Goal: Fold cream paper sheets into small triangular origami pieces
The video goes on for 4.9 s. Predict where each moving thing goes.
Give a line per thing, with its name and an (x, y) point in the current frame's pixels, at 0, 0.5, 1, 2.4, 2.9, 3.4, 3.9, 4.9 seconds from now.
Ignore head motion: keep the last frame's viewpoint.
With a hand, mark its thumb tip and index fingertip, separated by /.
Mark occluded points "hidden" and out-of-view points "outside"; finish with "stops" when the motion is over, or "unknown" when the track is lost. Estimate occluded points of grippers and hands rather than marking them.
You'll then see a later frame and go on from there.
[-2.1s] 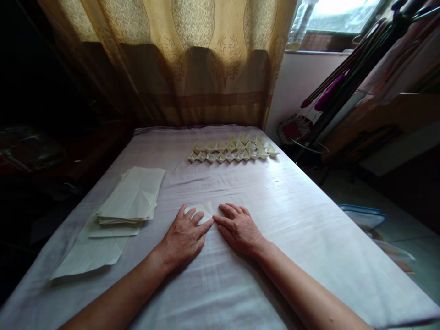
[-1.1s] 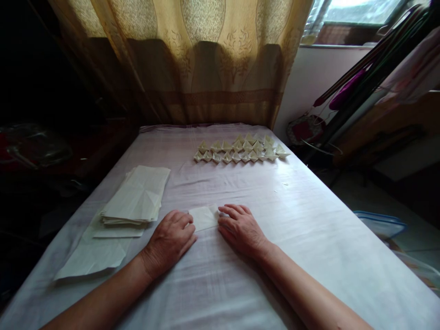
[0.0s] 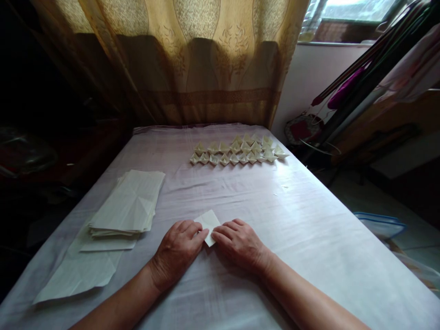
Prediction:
left hand: (203, 236)/(209, 231) (197, 230)/(199, 222) (194, 232)/(204, 225) (199, 239)/(206, 229) (199, 241)/(207, 229) (199, 240)/(208, 230) (198, 239)/(208, 230) (188, 242)/(197, 234)
right hand: (215, 239)/(212, 240) (217, 222)/(215, 224) (214, 216)/(213, 211) (213, 217)/(213, 214) (211, 220)/(212, 222) (216, 224)/(217, 221) (220, 224)/(212, 215) (213, 246)/(207, 222)

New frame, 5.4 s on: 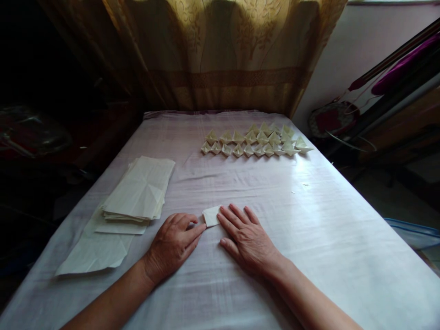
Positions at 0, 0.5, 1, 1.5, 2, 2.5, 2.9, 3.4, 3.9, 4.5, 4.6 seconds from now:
left hand: (198, 233)/(208, 226) (200, 233)/(205, 230) (212, 244)/(217, 225) (205, 245)/(211, 228) (199, 241)/(207, 229) (206, 236)/(211, 225) (206, 241)/(212, 224) (207, 236)/(211, 225) (211, 233)/(210, 224) (210, 236)/(210, 222) (211, 237)/(211, 222)

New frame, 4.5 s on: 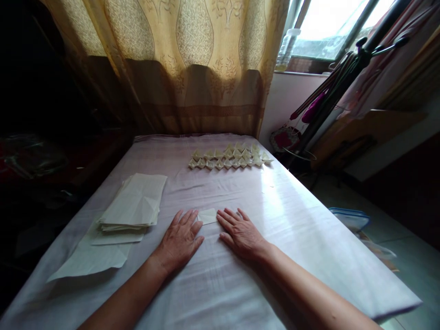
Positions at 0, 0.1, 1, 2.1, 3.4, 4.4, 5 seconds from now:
left hand: (202, 236)/(201, 225) (203, 236)/(202, 224) (202, 242)/(201, 226) (194, 229)/(196, 219) (195, 227)/(201, 220) (193, 230)/(200, 225) (192, 230)/(200, 224)
right hand: (219, 235)/(214, 217) (220, 233)/(216, 215) (214, 230)/(208, 221) (214, 222)/(210, 206) (209, 225)/(206, 228) (210, 219)/(210, 223) (209, 216)/(213, 221)

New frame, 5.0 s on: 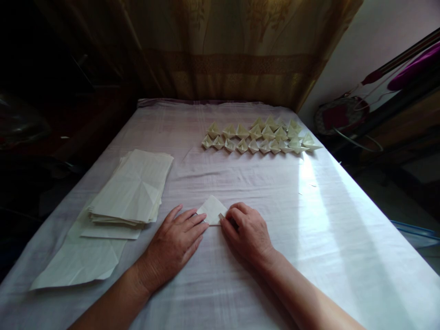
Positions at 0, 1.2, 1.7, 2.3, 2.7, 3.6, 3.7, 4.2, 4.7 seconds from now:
left hand: (199, 235)/(211, 227) (202, 238)/(214, 226) (201, 239)/(217, 226) (204, 238)/(219, 226) (206, 239)/(219, 226) (195, 229)/(207, 224) (193, 223)/(202, 214) (197, 223)/(207, 217) (210, 230)/(211, 231)
right hand: (224, 217)/(227, 223) (224, 215)/(227, 223) (225, 216)/(226, 218) (229, 218)/(230, 221) (232, 223)/(227, 216) (224, 233)/(223, 216) (223, 229)/(223, 217) (229, 216)/(225, 216) (219, 229)/(216, 228)

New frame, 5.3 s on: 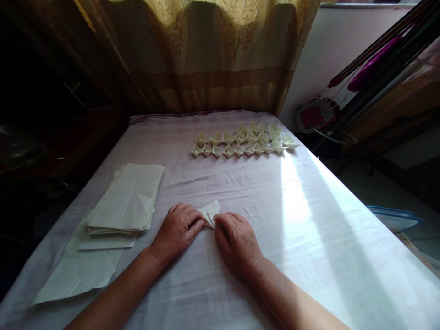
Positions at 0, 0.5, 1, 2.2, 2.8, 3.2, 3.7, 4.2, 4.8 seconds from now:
left hand: (203, 221)/(202, 225) (203, 217)/(201, 221) (203, 216)/(201, 221) (208, 225)/(204, 222) (202, 238)/(212, 235) (205, 237)/(212, 235) (202, 238)/(211, 235) (200, 237)/(211, 232) (204, 237)/(213, 231)
right hand: (220, 225)/(212, 222) (219, 233)/(209, 226) (222, 229)/(213, 226) (225, 220)/(212, 203) (221, 233)/(217, 234) (220, 223)/(221, 227) (219, 220)/(221, 223) stops

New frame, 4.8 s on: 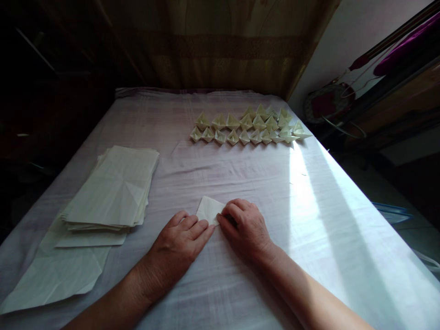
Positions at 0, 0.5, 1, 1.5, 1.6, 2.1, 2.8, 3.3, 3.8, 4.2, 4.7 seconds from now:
small folded cream paper: (210, 211) (209, 211) (210, 211) (212, 212) (211, 213) (217, 223) (221, 219) stops
left hand: (205, 235)/(215, 227) (206, 232)/(214, 229) (204, 233)/(216, 228) (192, 225)/(202, 218) (193, 223)/(202, 214) (209, 238)/(210, 237) (214, 222)/(214, 219) stops
right hand: (221, 214)/(224, 219) (222, 215)/(222, 218) (225, 213)/(223, 216) (228, 221)/(221, 222) (228, 225)/(219, 222) (223, 240)/(218, 231) (224, 233)/(223, 235) (230, 243)/(220, 235) (228, 246)/(217, 233) stops

